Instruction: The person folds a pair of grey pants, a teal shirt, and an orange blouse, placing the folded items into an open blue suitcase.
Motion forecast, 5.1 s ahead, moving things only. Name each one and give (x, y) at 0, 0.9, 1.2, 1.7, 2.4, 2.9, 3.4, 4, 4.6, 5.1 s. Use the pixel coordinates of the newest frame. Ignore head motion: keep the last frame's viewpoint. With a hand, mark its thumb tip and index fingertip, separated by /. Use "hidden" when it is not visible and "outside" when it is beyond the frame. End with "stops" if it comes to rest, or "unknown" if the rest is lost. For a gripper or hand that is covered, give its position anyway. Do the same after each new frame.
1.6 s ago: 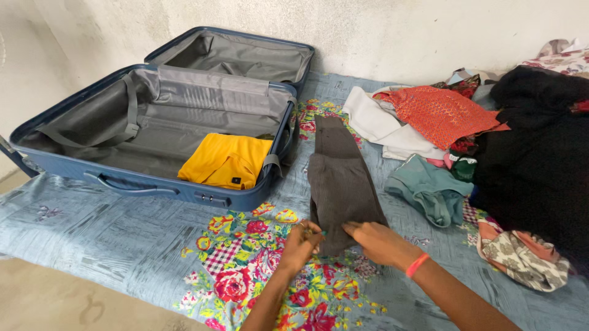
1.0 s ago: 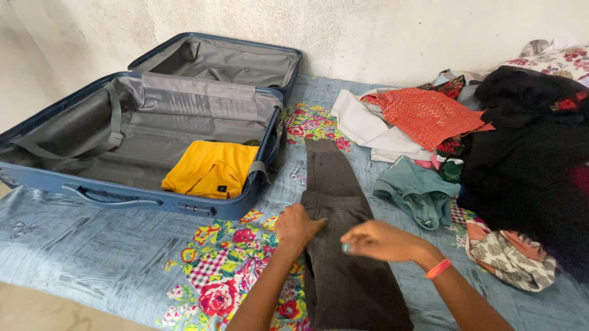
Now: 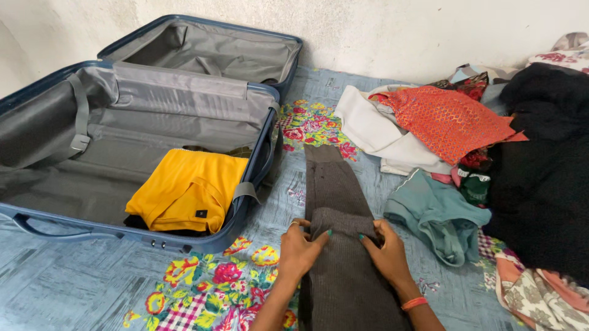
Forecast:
grey pants: (345, 250) (344, 225) (344, 236) (349, 259) (345, 261) (348, 259) (348, 263) (346, 267) (350, 260) (347, 259)
left hand: (324, 236)/(305, 226) (335, 243)/(319, 233) (334, 258)/(341, 227) (329, 260)/(341, 225) (326, 229)/(313, 219) (348, 271)/(350, 251) (346, 259)/(350, 236) (344, 258)/(341, 228) (334, 214)/(301, 199) (321, 209)/(308, 195)
right hand: (362, 238)/(368, 229) (338, 157)/(337, 158) (350, 181)/(344, 173) (354, 232)/(337, 218) (372, 215)/(365, 210) (345, 195)/(347, 185) (343, 195)/(344, 178) (359, 213)/(359, 202) (363, 213)/(371, 197) (363, 215)/(366, 204)

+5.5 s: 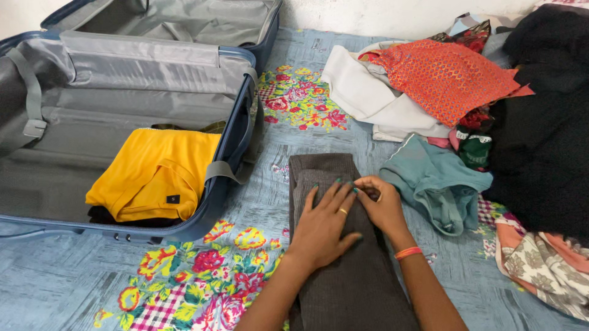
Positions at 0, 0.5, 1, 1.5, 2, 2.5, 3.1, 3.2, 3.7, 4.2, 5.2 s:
left hand: (353, 224)/(347, 188) (366, 259)/(356, 195) (364, 256)/(353, 192) (365, 255)/(346, 186) (362, 257)/(340, 182) (356, 251)/(322, 179) (354, 248)/(322, 180) (355, 246)/(323, 180) (344, 203)/(342, 184) (333, 196)/(338, 188) (317, 186)/(319, 183)
right hand: (359, 192)/(357, 185) (370, 190)/(366, 193) (379, 202)/(379, 208) (376, 188)/(374, 198) (359, 192)/(363, 191) (381, 181)/(403, 197) (391, 187)/(388, 186) (397, 185)/(392, 184) (361, 196)/(346, 180) (350, 199)/(336, 180) (349, 186)/(342, 180)

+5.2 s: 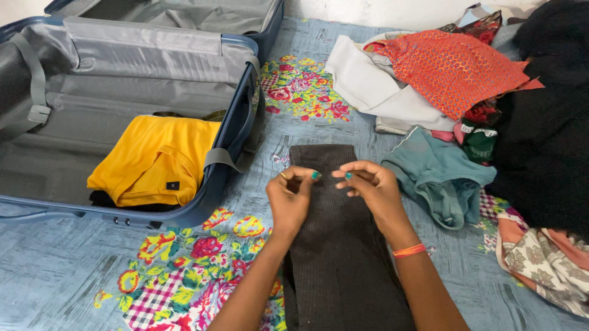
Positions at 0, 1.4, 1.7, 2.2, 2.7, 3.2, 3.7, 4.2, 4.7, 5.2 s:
grey pants: (339, 242) (340, 238) (340, 240) (340, 245) (339, 250) (340, 257) (337, 266) (335, 261) (337, 267) (335, 266)
left hand: (315, 176)/(318, 174) (302, 181)/(293, 174) (304, 182)/(294, 176) (278, 217)/(278, 212) (283, 246)/(281, 248) (286, 252)/(291, 253) (291, 267)/(292, 260) (294, 265)/(292, 261) (296, 277)/(294, 267) (300, 277)/(294, 270)
right hand: (348, 177)/(341, 171) (356, 185)/(362, 179) (349, 192)/(363, 188) (353, 205)/(362, 194) (318, 313)/(320, 257) outside/(313, 282) outside/(299, 301) outside/(304, 313) outside/(299, 322) outside

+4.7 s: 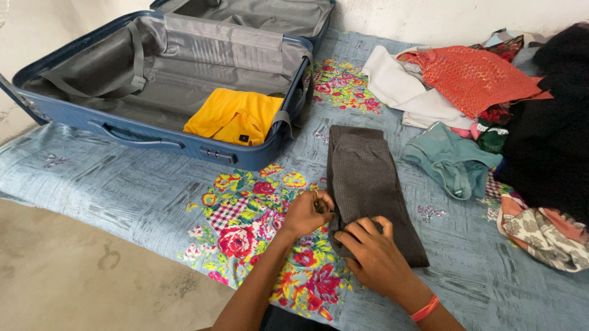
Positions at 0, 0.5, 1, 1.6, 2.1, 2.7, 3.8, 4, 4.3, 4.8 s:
left hand: (331, 217)/(329, 211) (334, 218)/(330, 212) (332, 215)/(329, 212) (336, 230)/(333, 215) (335, 230)/(331, 217) (332, 213)/(330, 214) (340, 216)/(327, 220) (341, 221)/(332, 226) (340, 220)/(332, 223) (336, 203)/(336, 188)
right hand: (347, 259)/(337, 236) (346, 261)/(337, 249) (347, 257)/(351, 221) (349, 262)/(342, 248) (351, 262)/(338, 234) (346, 268)/(343, 234) (345, 268)/(342, 233) (348, 267)/(343, 236) (345, 261)/(345, 242) (370, 264)/(364, 221)

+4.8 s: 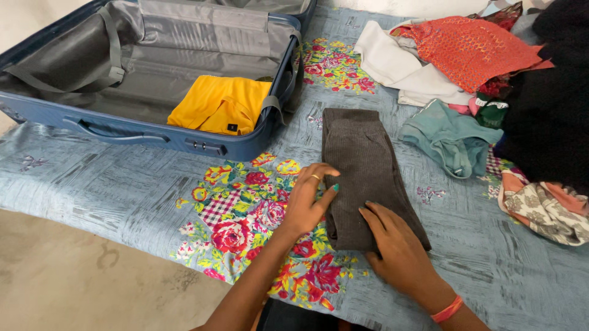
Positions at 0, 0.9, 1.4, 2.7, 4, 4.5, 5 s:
grey pants: (366, 179) (360, 213) (367, 163) (356, 165) (358, 166) stops
left hand: (333, 191)/(332, 175) (369, 218)/(381, 200) (325, 173)/(335, 163) (311, 167)/(303, 170) (326, 174)/(315, 180) (329, 156)/(314, 148) (347, 164)/(345, 137)
right hand: (370, 253)/(363, 209) (415, 280)/(378, 247) (383, 141)/(386, 136) (409, 190)/(410, 192) (393, 190)/(401, 199) (402, 170)/(402, 186) (395, 169)/(402, 177)

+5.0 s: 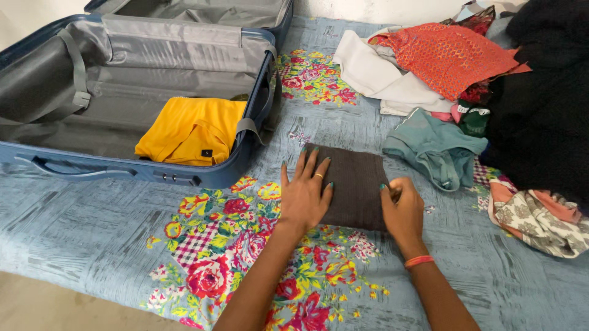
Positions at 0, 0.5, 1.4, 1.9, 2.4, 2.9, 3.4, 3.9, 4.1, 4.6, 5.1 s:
grey pants: (346, 187) (340, 187) (343, 192) (351, 174) (352, 179) (349, 188) stops
left hand: (330, 186)/(327, 157) (336, 186)/(344, 167) (323, 177)/(321, 174) (303, 192)/(326, 174) (340, 186)/(347, 162) (327, 140)/(324, 136) (317, 140)/(313, 137) (349, 153)/(348, 136) (354, 167)/(351, 144) (354, 171)/(342, 143) (340, 182)/(298, 169)
right hand: (382, 187)/(390, 195) (346, 180)/(353, 156) (373, 183)/(366, 183) (390, 195)/(377, 181) (373, 178)/(369, 156) (389, 154)/(388, 150) (392, 153)/(393, 153) (377, 156)/(388, 144) (362, 152)/(370, 134) (361, 164)/(365, 145) (388, 170)/(395, 169)

